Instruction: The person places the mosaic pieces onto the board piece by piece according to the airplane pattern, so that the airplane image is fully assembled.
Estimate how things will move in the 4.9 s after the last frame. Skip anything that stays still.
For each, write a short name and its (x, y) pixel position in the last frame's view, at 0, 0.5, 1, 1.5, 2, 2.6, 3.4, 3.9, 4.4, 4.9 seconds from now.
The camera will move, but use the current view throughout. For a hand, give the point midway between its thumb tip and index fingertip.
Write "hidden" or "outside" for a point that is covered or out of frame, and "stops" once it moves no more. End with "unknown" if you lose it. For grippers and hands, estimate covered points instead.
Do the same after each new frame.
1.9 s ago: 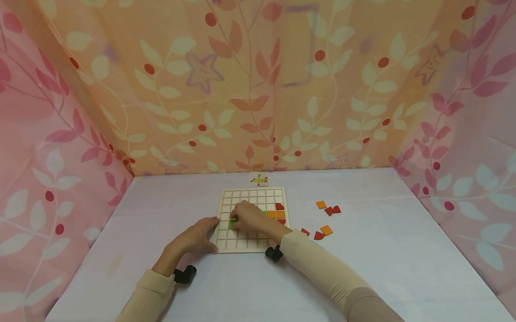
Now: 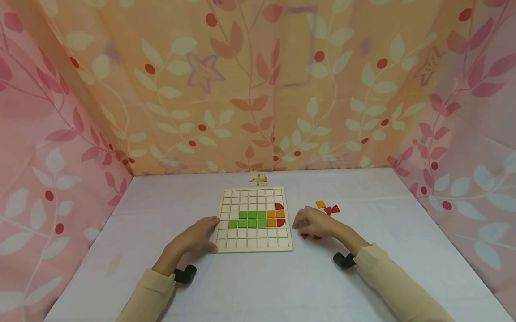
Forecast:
red quarter-circle tile: (305, 236) (304, 235) (305, 235) (304, 234) (304, 234) (295, 223) (275, 209) (263, 206) (250, 206) (238, 210)
right hand: (295, 232) (303, 237) (304, 237) (304, 237) (303, 236) (293, 225) (273, 211) (262, 209) (248, 210) (235, 213)

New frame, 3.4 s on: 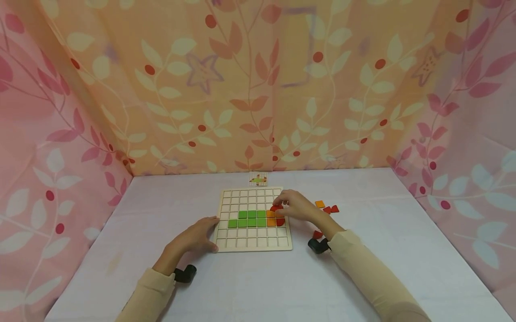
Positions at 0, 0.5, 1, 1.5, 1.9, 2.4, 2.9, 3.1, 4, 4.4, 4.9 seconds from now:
red quarter-circle tile: (274, 208) (263, 206) (250, 206) (237, 210) (233, 214) stops
right hand: (273, 211) (261, 208) (247, 209) (235, 213) (231, 217) (231, 218) (231, 217) (231, 216) (257, 210) (273, 213) (292, 227)

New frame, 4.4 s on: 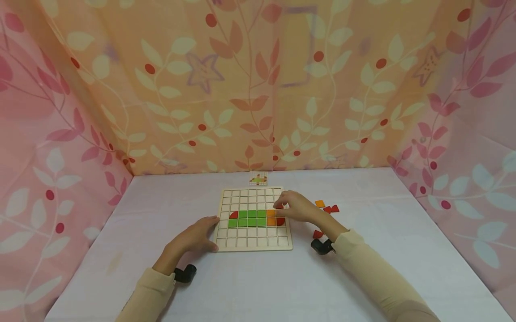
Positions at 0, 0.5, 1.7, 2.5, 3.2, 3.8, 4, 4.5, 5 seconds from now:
red quarter-circle tile: (318, 234) (318, 234) (314, 227) (306, 218) stops
right hand: (273, 213) (292, 227) (313, 231) (304, 219) stops

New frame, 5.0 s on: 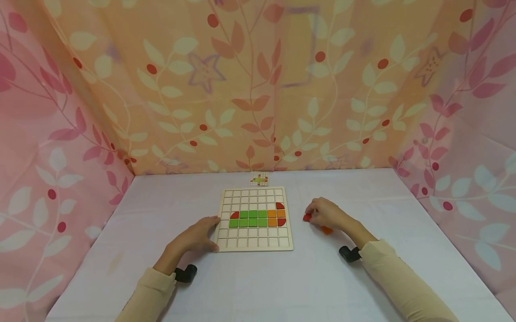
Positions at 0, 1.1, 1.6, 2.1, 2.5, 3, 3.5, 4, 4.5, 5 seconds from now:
red quarter-circle tile: (307, 217) (279, 210) (258, 211) (240, 213) (228, 221) (224, 223) stops
right hand: (307, 220) (278, 213) (257, 212) (238, 216) (226, 223) (223, 226) (223, 227) (222, 227) (223, 227) (236, 216)

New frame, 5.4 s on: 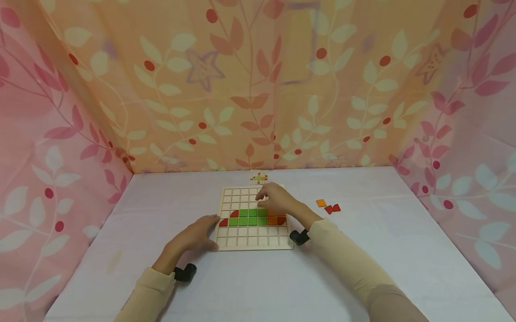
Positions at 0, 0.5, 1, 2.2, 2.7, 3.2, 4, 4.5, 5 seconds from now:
orange square tile: (321, 203) hidden hidden (320, 204) (320, 203) (321, 203) (308, 201) (293, 198) (277, 199)
right hand: (255, 204) (283, 198) (303, 198) (319, 206) (320, 206) (320, 205) (307, 204) (292, 201) (274, 201)

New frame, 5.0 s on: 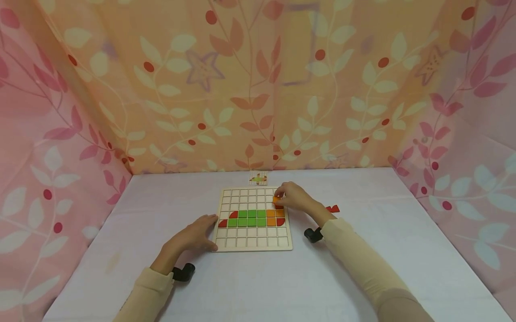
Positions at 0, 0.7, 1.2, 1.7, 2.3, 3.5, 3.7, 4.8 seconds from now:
orange square tile: (277, 199) (256, 203) (251, 205) stops
right hand: (274, 202) (253, 206) (249, 207) (249, 207) (266, 200) (323, 204) (329, 207) (337, 213)

